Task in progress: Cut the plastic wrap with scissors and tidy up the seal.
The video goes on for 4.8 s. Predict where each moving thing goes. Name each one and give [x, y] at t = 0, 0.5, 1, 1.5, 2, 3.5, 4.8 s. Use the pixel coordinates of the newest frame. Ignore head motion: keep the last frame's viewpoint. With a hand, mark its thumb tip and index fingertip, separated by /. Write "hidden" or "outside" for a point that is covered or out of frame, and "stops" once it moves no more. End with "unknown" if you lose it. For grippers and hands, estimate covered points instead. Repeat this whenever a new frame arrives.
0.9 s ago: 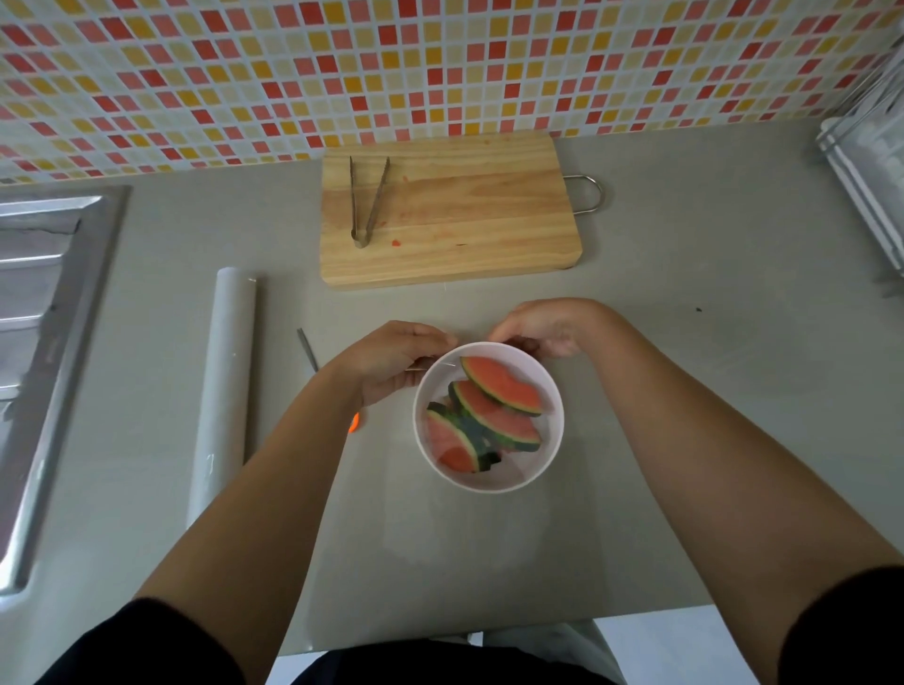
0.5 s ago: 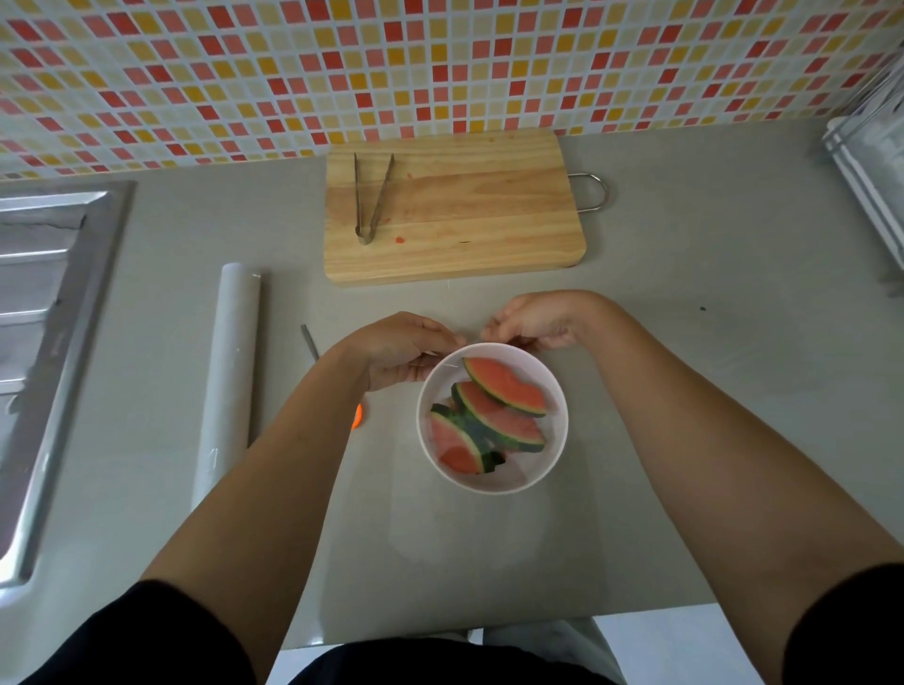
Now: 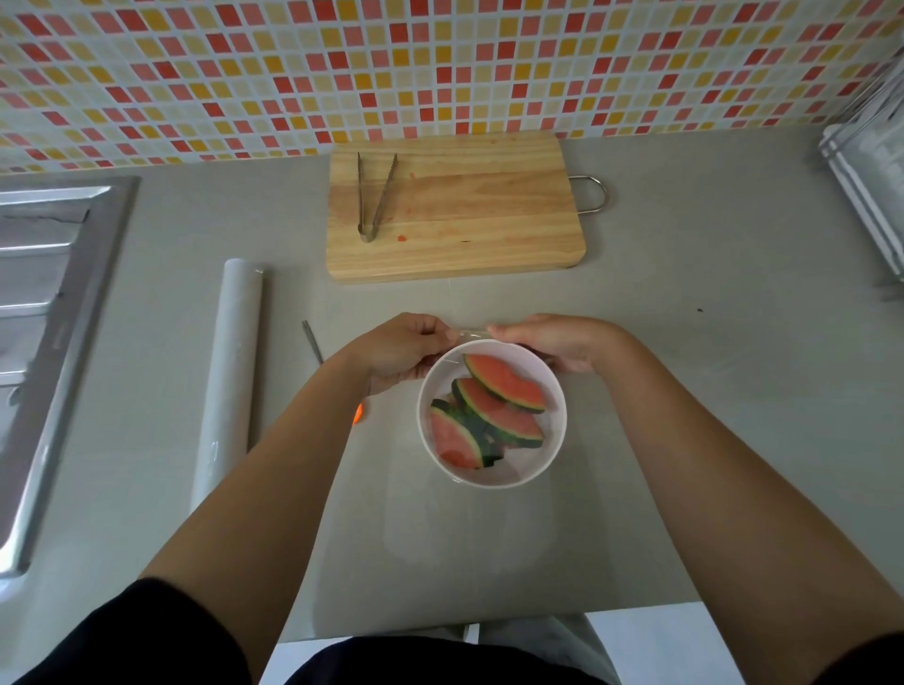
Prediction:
left hand: [454, 335]/[459, 348] [451, 337]/[449, 357] [450, 351]/[453, 360] [431, 357]/[447, 332] [416, 352]/[436, 340] [435, 316]/[465, 316] [455, 324]/[483, 361]
right hand: [481, 333]/[486, 361] [466, 330]/[465, 343] [476, 337]/[476, 347] [501, 345]/[478, 312] [539, 318]/[520, 299] [620, 366]/[568, 341] [592, 342]/[523, 354]

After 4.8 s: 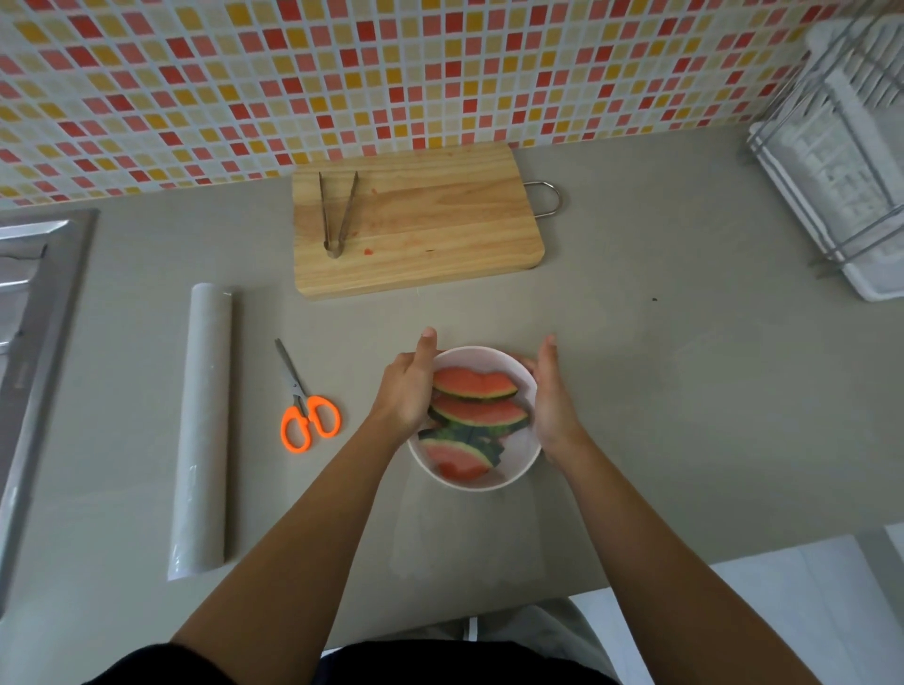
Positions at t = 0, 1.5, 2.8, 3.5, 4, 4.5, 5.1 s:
plastic-wrapped white bowl of watermelon slices: [475, 418] [474, 417] [480, 421] [475, 420] [460, 402] [455, 387] [428, 325]
left hand: [424, 330]/[456, 363] [429, 330]/[454, 373] [363, 335]/[422, 334] [341, 379]/[370, 359] [337, 393]/[373, 372] [374, 382]/[414, 362] [348, 312]/[395, 298]
right hand: [555, 336]/[493, 353] [530, 334]/[490, 370] [571, 358]/[520, 357] [586, 374]/[519, 360] [573, 382]/[534, 363] [539, 346]/[477, 342] [504, 291]/[448, 293]

